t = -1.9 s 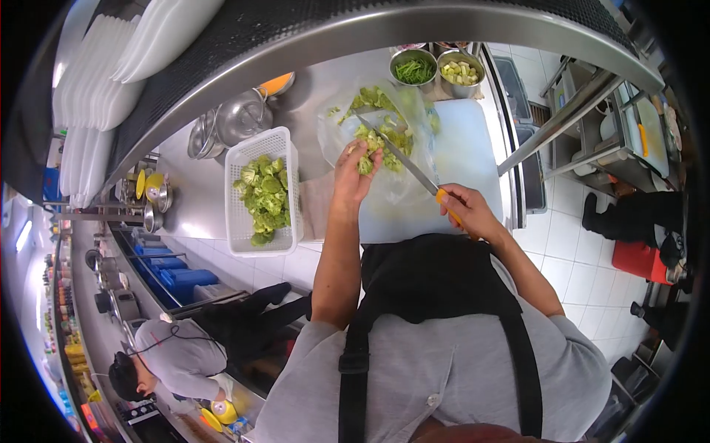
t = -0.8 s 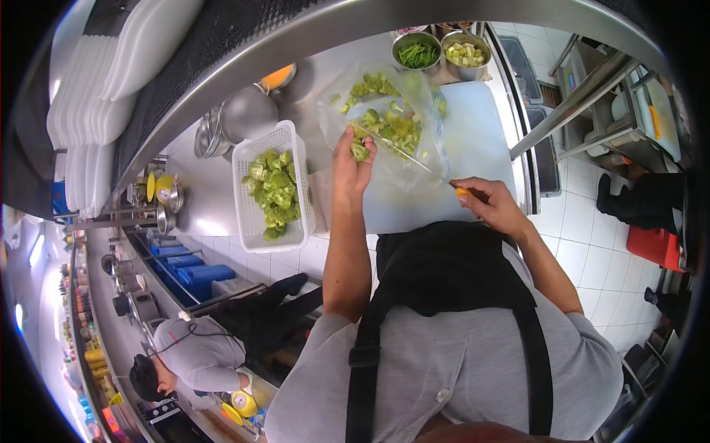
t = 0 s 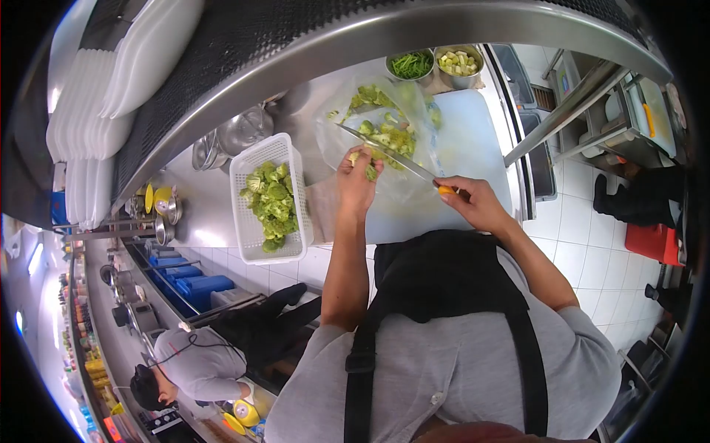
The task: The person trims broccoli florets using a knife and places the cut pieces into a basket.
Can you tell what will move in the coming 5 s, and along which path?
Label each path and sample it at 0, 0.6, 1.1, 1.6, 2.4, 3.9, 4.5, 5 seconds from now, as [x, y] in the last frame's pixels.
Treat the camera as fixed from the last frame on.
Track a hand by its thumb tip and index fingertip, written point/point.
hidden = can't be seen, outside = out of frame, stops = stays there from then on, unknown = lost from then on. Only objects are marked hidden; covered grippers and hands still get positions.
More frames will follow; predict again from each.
knife with orange handle: [416, 169] [421, 177] [440, 163] [449, 167] [442, 161] [428, 169] [423, 167] [434, 174]
large broccoli floret: [364, 163] [354, 158] [353, 126] [351, 104] [372, 152] [381, 157] [357, 179] hidden
left hand: [366, 150]/[368, 147] [369, 157]/[363, 148] [365, 127]/[359, 121] [357, 105]/[349, 98] [390, 150]/[381, 140] [396, 153]/[386, 148] [350, 175]/[352, 153] [253, 154]/[247, 156]
right hand: [444, 196]/[438, 183] [451, 202]/[444, 190] [455, 182]/[449, 179] [464, 186]/[458, 184] [463, 184]/[456, 180] [446, 183]/[443, 180] stops

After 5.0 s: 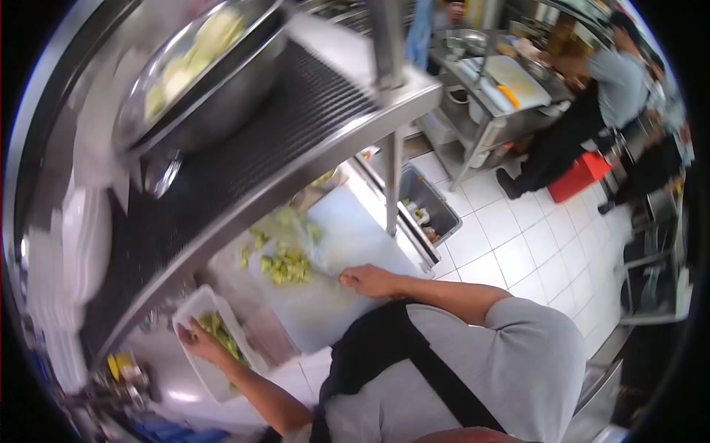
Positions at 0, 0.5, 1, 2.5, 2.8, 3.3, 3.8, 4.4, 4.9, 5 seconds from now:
left hand: [187, 314]/[183, 317] [250, 253]/[238, 244] [252, 263]/[248, 265] [254, 262]/[248, 263] [253, 261]/[244, 261] [254, 261]/[249, 266] [256, 263]/[248, 268] [253, 265]/[244, 264] [254, 265]/[247, 267] [256, 261]/[250, 265]

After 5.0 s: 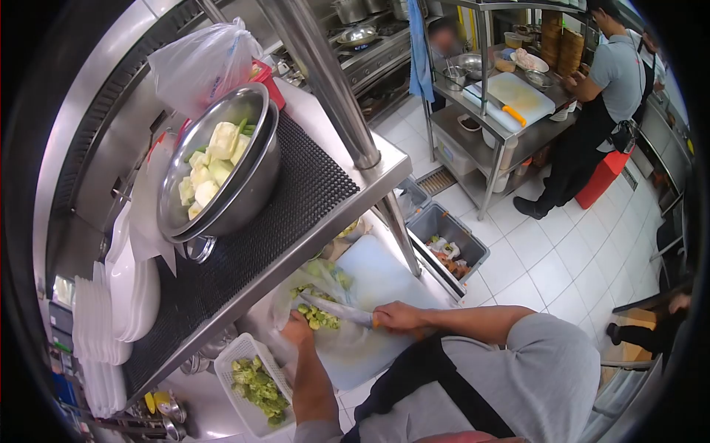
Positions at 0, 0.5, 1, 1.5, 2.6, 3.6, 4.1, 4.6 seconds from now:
left hand: [292, 308]/[287, 312] [290, 307]/[287, 309] [284, 312]/[282, 311] [299, 323]/[290, 321] stops

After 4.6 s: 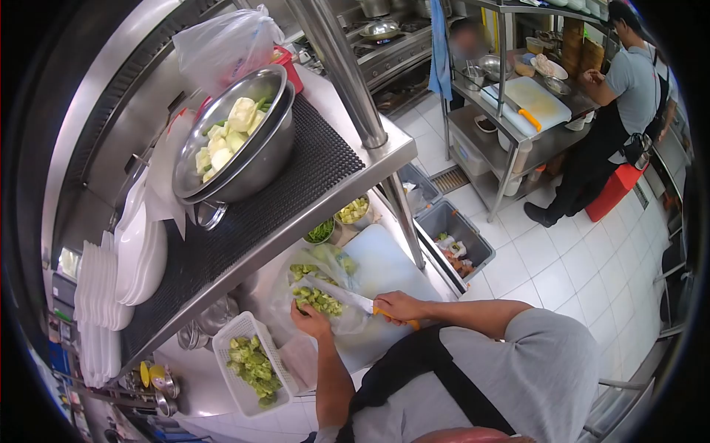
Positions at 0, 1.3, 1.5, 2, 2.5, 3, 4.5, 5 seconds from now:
knife with orange handle: [363, 303] [357, 304] [342, 310] [344, 313] [368, 306] [345, 300] [356, 315] [361, 303]
small broccoli floret: [301, 303] [297, 306] [295, 310] [293, 313] [267, 339] hidden hidden hidden
left hand: [303, 304]/[294, 301] [299, 308]/[291, 301] [298, 312]/[290, 307] [295, 313]/[288, 312] [266, 343]/[261, 340] [327, 325]/[318, 317] [357, 343]/[355, 338] [299, 299]/[291, 291]
right hand: [376, 302]/[380, 313] [377, 311]/[368, 306] [378, 319]/[366, 311] [377, 319]/[365, 312] [380, 311]/[373, 306] [369, 317]/[352, 304] [378, 328]/[373, 312] [382, 308]/[374, 304]

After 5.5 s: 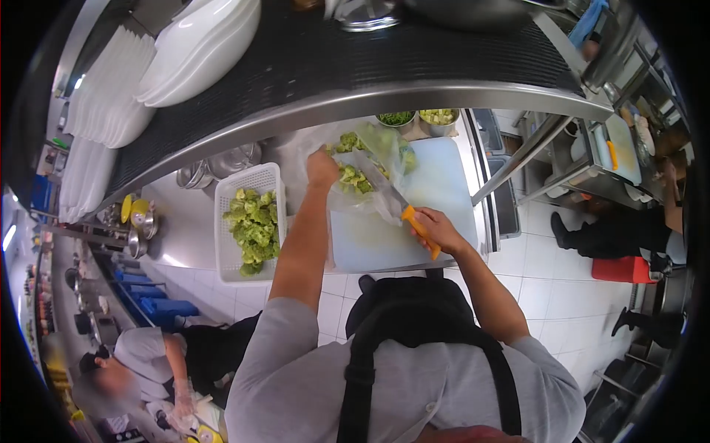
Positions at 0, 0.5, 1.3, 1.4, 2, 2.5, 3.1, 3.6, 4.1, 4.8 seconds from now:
knife with orange handle: [401, 205] [408, 214] [420, 212] [421, 212] [420, 211] [417, 210] [414, 214] [407, 205] [413, 209] [413, 214]
small broccoli pieces: hidden hidden [341, 155] [343, 158] [349, 182] [368, 185] [360, 182] [367, 188] [375, 204] [353, 186]
left hand: [327, 158]/[328, 149] [333, 153]/[330, 150] [343, 153]/[335, 156] [347, 164]/[342, 162] [351, 188]/[352, 179] [375, 188]/[371, 178] [364, 180]/[362, 178] [370, 179]/[370, 180] [378, 209]/[376, 199] [365, 177]/[360, 182]
right hand: [417, 214]/[408, 215] [428, 227]/[423, 227] [438, 219]/[428, 224] [437, 221]/[427, 225] [438, 220]/[430, 218] [435, 224]/[428, 222] [436, 233]/[427, 224] [426, 221]/[419, 214] [430, 220]/[423, 215] [434, 230]/[426, 222]

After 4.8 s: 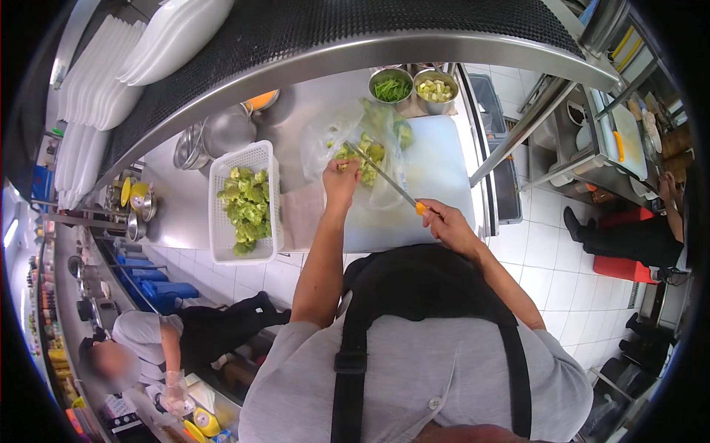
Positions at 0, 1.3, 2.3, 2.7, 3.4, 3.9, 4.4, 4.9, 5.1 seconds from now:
knife with orange handle: [405, 195] [389, 186] [389, 186] [387, 181] [414, 191] [421, 194] [416, 197] [409, 189] [410, 192]
small broccoli pieces: [344, 165] [231, 222] hidden hidden hidden hidden hidden hidden hidden
broccoli floret: hidden hidden hidden hidden [361, 109] [342, 138] [348, 158] [344, 172] [343, 170]
left hand: [357, 157]/[351, 161] [237, 215]/[238, 214] [264, 222]/[256, 216] [321, 194]/[320, 186] [368, 123]/[364, 107] [338, 140]/[336, 136] [352, 165]/[350, 158] [359, 162]/[355, 166] [357, 159]/[353, 164]
right hand: [426, 213]/[418, 204] [431, 256]/[437, 244] [427, 226]/[431, 201] [401, 210]/[404, 194] [429, 221]/[431, 212] [444, 224]/[443, 211] [429, 218]/[429, 204] [432, 211]/[427, 203] [431, 211]/[425, 203]

